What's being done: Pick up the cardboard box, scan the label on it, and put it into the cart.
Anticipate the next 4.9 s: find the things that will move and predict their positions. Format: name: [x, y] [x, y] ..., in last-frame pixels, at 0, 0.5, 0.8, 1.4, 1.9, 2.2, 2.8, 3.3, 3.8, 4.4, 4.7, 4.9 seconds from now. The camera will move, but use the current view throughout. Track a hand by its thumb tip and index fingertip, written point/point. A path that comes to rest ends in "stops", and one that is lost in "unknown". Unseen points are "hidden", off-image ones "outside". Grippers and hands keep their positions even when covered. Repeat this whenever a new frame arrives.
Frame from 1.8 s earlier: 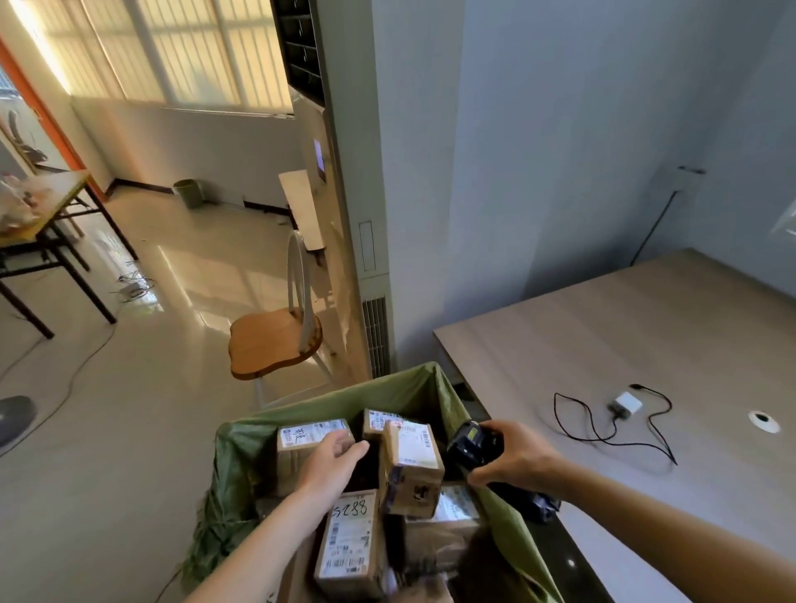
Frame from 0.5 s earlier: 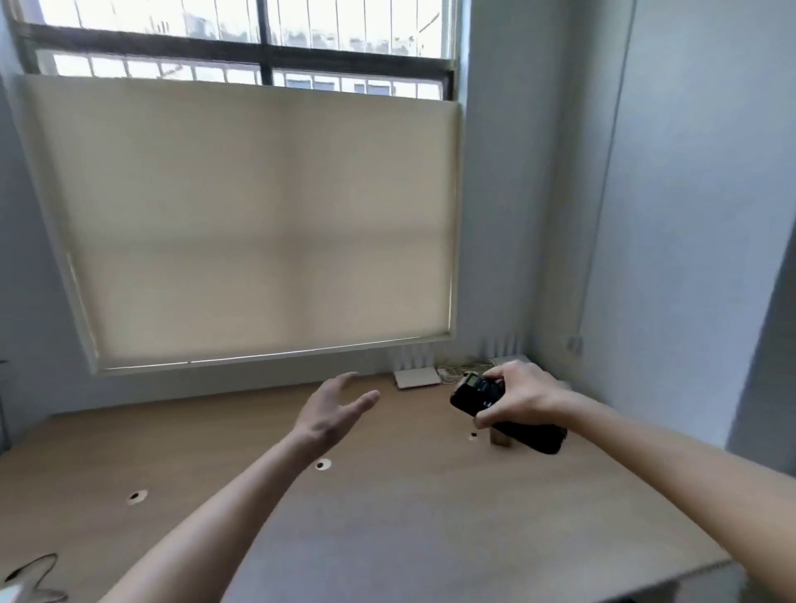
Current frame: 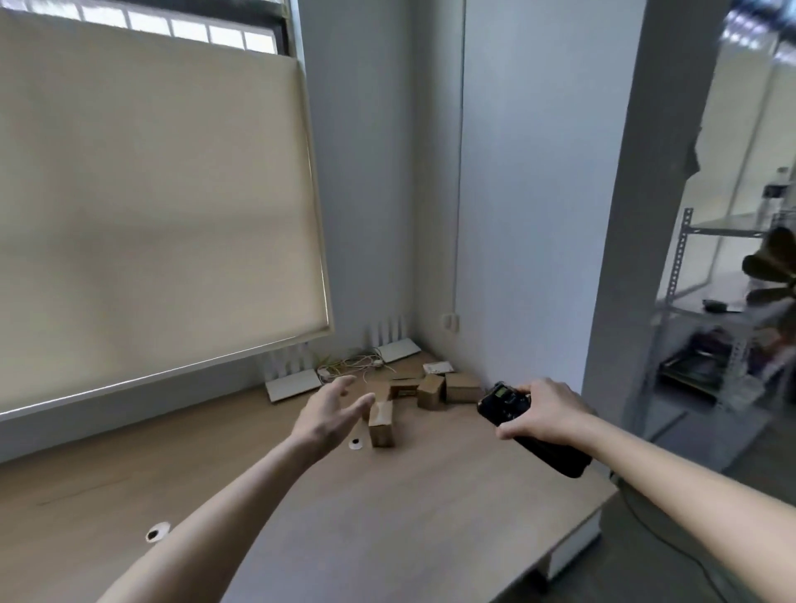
black handheld barcode scanner: [532, 430] [505, 357] [482, 342] [439, 364] [398, 393] [405, 402] [430, 390] [435, 364] [448, 332] [444, 332] [432, 336] [413, 344]
taped cardboard box with marker writing on label: [382, 424] [382, 424] [382, 424] [382, 424] [382, 424] [387, 431] [395, 400] [392, 363] [386, 337] [379, 339] [368, 346] [345, 355]
left hand: [373, 397]/[355, 381] [405, 341]/[394, 336] [406, 333]/[395, 330] [386, 371]/[374, 375] [374, 414]/[374, 424] [374, 420]/[380, 425] [388, 393]/[378, 390] [384, 355]/[372, 345] [373, 323]/[366, 313] [365, 329]/[357, 316] [351, 336]/[340, 325] [326, 350]/[315, 336]
right hand: [496, 435]/[511, 416] [483, 361]/[490, 350] [463, 345]/[467, 335] [426, 366]/[425, 357] [391, 398]/[386, 395] [396, 405]/[392, 399] [419, 392]/[416, 384] [423, 368]/[420, 357] [439, 341]/[427, 327] [437, 343]/[428, 327] [427, 348]/[415, 332] [409, 357]/[396, 342]

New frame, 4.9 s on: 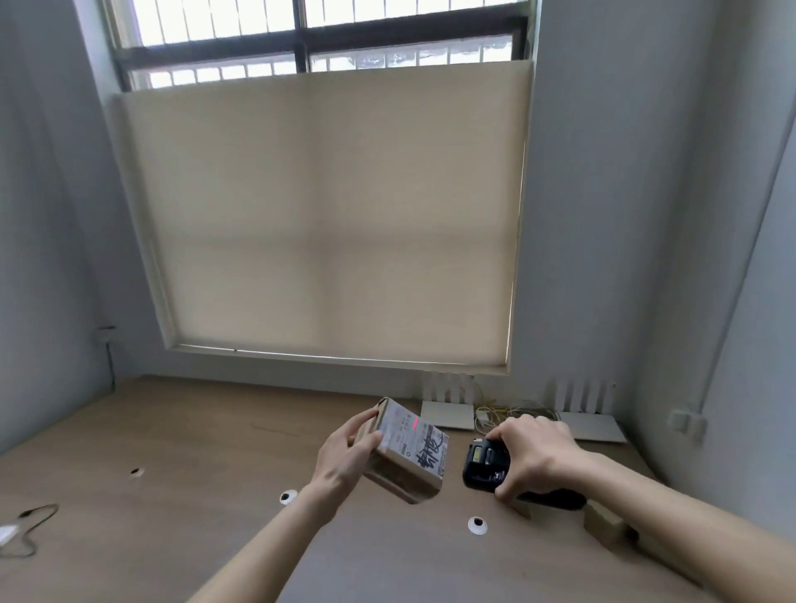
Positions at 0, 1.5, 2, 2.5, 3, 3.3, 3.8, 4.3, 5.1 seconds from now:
black handheld barcode scanner: [520, 476] outside outside outside outside outside [7, 602] outside [698, 568]
taped cardboard box with marker writing on label: [405, 450] outside outside outside outside outside hidden hidden hidden
left hand: [379, 435]/[382, 408] outside outside outside outside outside outside [393, 580]/[407, 543] [576, 486]/[561, 477]
right hand: [500, 498]/[498, 459] outside outside outside outside outside outside/[58, 524] outside [660, 559]/[673, 539]

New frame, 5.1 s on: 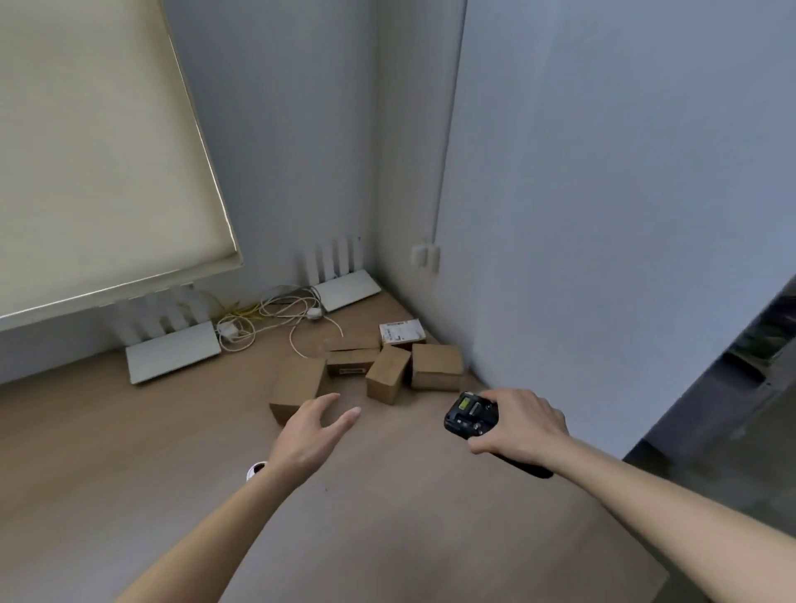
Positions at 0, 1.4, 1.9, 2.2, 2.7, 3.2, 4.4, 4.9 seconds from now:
black handheld barcode scanner: [495, 434] [419, 362] [429, 410] [428, 464] [420, 497] [378, 529] hidden hidden
small cardboard box with white shipping label: [388, 373] [390, 384] [372, 401] [345, 446] [217, 545] outside hidden hidden
left hand: [360, 406]/[339, 393] [367, 383]/[366, 382] [354, 408]/[342, 391] [314, 458]/[299, 424] [133, 586]/[130, 494] outside unknown
right hand: [465, 449]/[465, 408] [400, 364]/[403, 351] [407, 422]/[408, 392] [396, 487]/[393, 432] [385, 572]/[351, 453] outside/[300, 487] unknown

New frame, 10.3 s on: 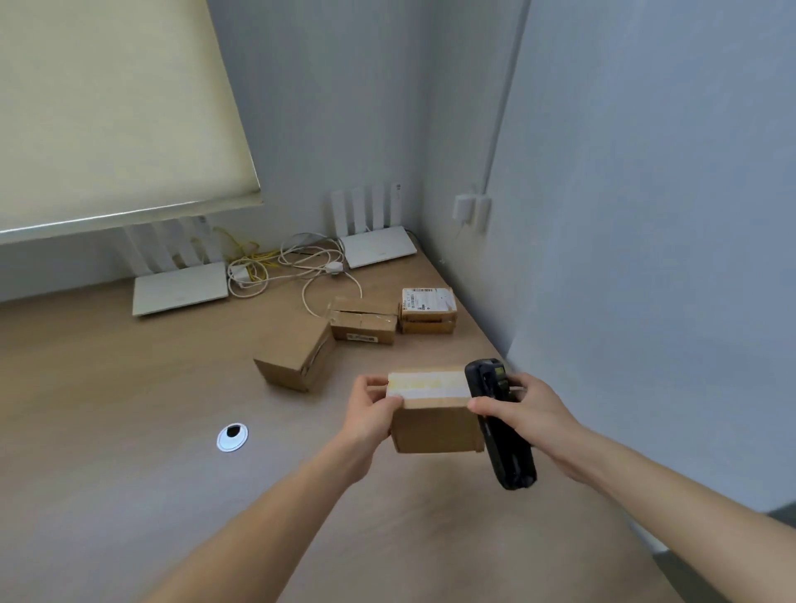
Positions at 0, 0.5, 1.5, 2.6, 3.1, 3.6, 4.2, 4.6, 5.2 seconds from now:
black handheld barcode scanner: [500, 423] [474, 558] hidden hidden hidden hidden hidden hidden hidden
wide cardboard box with white shipping label: [435, 410] [304, 510] hidden hidden hidden hidden hidden hidden hidden
left hand: [395, 398]/[389, 382] [198, 436]/[211, 445] unknown
right hand: [467, 403]/[489, 376] [386, 534]/[439, 436] unknown

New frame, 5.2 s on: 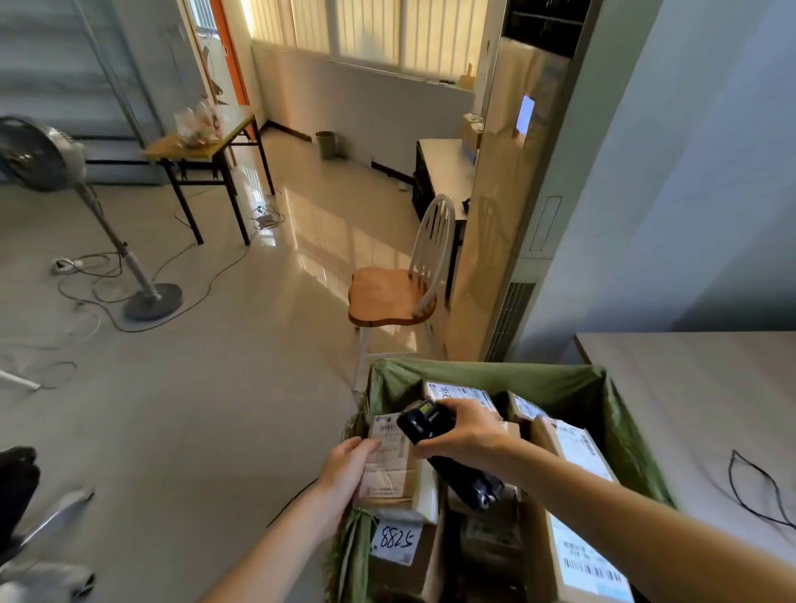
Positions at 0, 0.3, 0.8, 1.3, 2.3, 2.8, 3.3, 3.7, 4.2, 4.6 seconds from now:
black handheld barcode scanner: [449, 454] [460, 446] outside hidden hidden hidden hidden hidden hidden hidden
wide cardboard box with white shipping label: [398, 466] [396, 470] [445, 577] hidden hidden hidden hidden hidden hidden hidden
left hand: [377, 444]/[375, 448] [378, 432]/[365, 421] [679, 418]/[624, 350] unknown
right hand: [418, 452]/[424, 422] [426, 446]/[436, 413] outside unknown

